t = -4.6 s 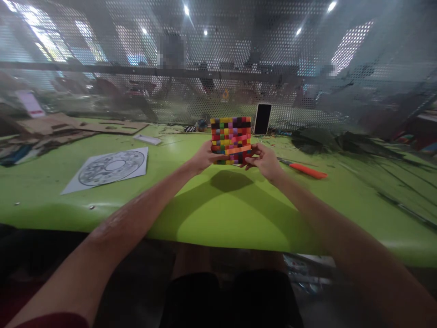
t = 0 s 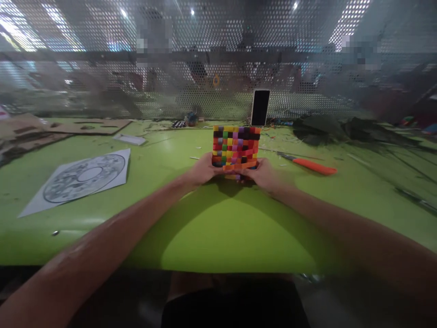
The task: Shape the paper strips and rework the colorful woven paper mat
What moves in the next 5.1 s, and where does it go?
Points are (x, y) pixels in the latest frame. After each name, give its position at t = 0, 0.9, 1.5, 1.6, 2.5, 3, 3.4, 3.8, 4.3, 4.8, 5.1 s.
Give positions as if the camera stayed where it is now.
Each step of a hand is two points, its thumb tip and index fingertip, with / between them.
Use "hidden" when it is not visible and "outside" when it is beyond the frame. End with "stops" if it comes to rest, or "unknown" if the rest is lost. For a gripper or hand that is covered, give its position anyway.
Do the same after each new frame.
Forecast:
colorful woven paper mat: (236, 151) (236, 151) (237, 151) (236, 151) (235, 151) (237, 149) (230, 145) (231, 144) (230, 148) stops
left hand: (237, 170)/(235, 162) (236, 172)/(234, 163) (236, 170)/(234, 162) (237, 172)/(235, 162) (236, 174)/(234, 163) (235, 169)/(231, 160) (232, 165)/(228, 155) (232, 163)/(211, 133) (233, 168)/(215, 134) (232, 166)/(216, 136) (228, 167)/(217, 138)
right hand: (232, 169)/(236, 169) (233, 170)/(236, 169) (234, 167)/(237, 166) (234, 166)/(237, 166) (234, 167)/(236, 167) (236, 164)/(237, 163) (238, 168)/(238, 160) (236, 169)/(237, 160) stops

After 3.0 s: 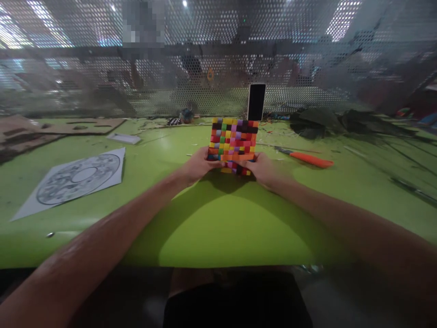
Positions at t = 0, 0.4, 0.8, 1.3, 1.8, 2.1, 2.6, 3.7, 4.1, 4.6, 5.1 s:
left hand: (231, 165)/(227, 156) (228, 161)/(224, 151) (228, 159)/(207, 129) (229, 163)/(211, 130) (229, 162)/(212, 132) (225, 162)/(213, 134) (222, 158)/(222, 149) (216, 159)/(218, 152) (216, 161)/(220, 154) (218, 161)/(220, 153) (214, 159)/(221, 151)

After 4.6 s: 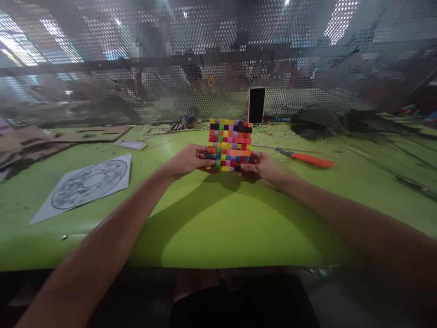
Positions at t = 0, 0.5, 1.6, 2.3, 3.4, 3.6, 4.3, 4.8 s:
colorful woven paper mat: (229, 146) (231, 145) (231, 146) (231, 147) (232, 144) (231, 144) (224, 159) (233, 158)
left hand: (221, 164)/(222, 156) (217, 163)/(223, 154) (218, 161)/(219, 156) (222, 160)/(219, 157) (223, 159)/(219, 156) (224, 156)/(222, 151) (230, 163)/(227, 154) (241, 161)/(238, 156)
right hand: (237, 167)/(238, 160) (237, 165)/(238, 159) (240, 167)/(238, 159) (241, 165)/(240, 157) (241, 162)/(241, 157) (239, 165)/(238, 160) (237, 164)/(234, 159) (247, 164)/(257, 166)

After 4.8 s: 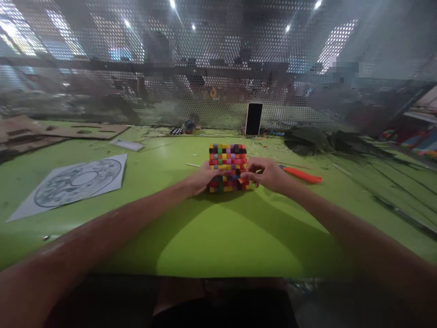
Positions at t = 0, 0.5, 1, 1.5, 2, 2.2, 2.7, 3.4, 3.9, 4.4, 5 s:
left hand: (235, 171)/(233, 165) (236, 179)/(233, 170) (234, 179)/(232, 171) (240, 184)/(236, 173) (238, 181)/(235, 171) (240, 183)/(235, 173) (237, 180)/(234, 172) (236, 183)/(233, 173) (236, 184)/(234, 172) (237, 188)/(236, 176) (238, 191)/(238, 179)
right hand: (240, 174)/(250, 177) (245, 172)/(255, 181) (244, 176)/(256, 184) (242, 177)/(253, 186) (243, 181)/(247, 185) (241, 181)/(247, 186) (240, 181)/(245, 185) (240, 181)/(239, 173) (243, 178)/(246, 175) (242, 182)/(234, 177) (242, 182)/(246, 183)

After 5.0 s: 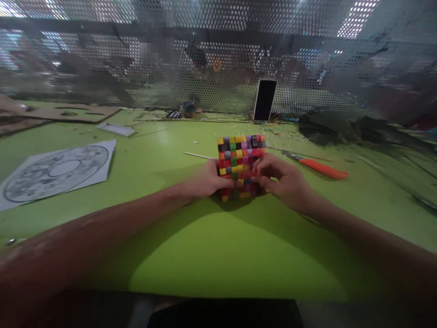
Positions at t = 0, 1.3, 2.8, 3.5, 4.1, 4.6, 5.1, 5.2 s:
left hand: (249, 187)/(247, 173) (247, 184)/(244, 173) (251, 179)/(248, 171) (249, 171)/(245, 165) (248, 170)/(246, 166) (250, 172)/(246, 168) (248, 167)/(243, 164) (249, 166)/(245, 164)
right hand: (252, 177)/(258, 178) (253, 170)/(260, 180) (260, 168)/(253, 165) (254, 169)/(252, 168) (252, 170)/(253, 173) (249, 171)/(256, 178) (254, 172)/(247, 170) (255, 171)/(245, 167)

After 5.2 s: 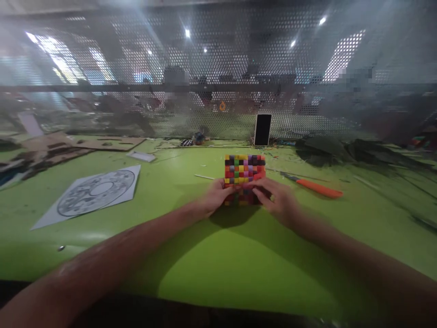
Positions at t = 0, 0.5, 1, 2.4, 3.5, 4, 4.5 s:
colorful woven paper mat: (244, 179) (247, 180) (245, 177) (249, 177) (229, 178) (230, 179) (226, 178)
left hand: (248, 186)/(245, 184) (249, 193)/(249, 187) (246, 192)/(245, 179) (245, 188)/(244, 181) (223, 179)/(223, 166) (223, 178)/(224, 162) (224, 172)/(221, 163)

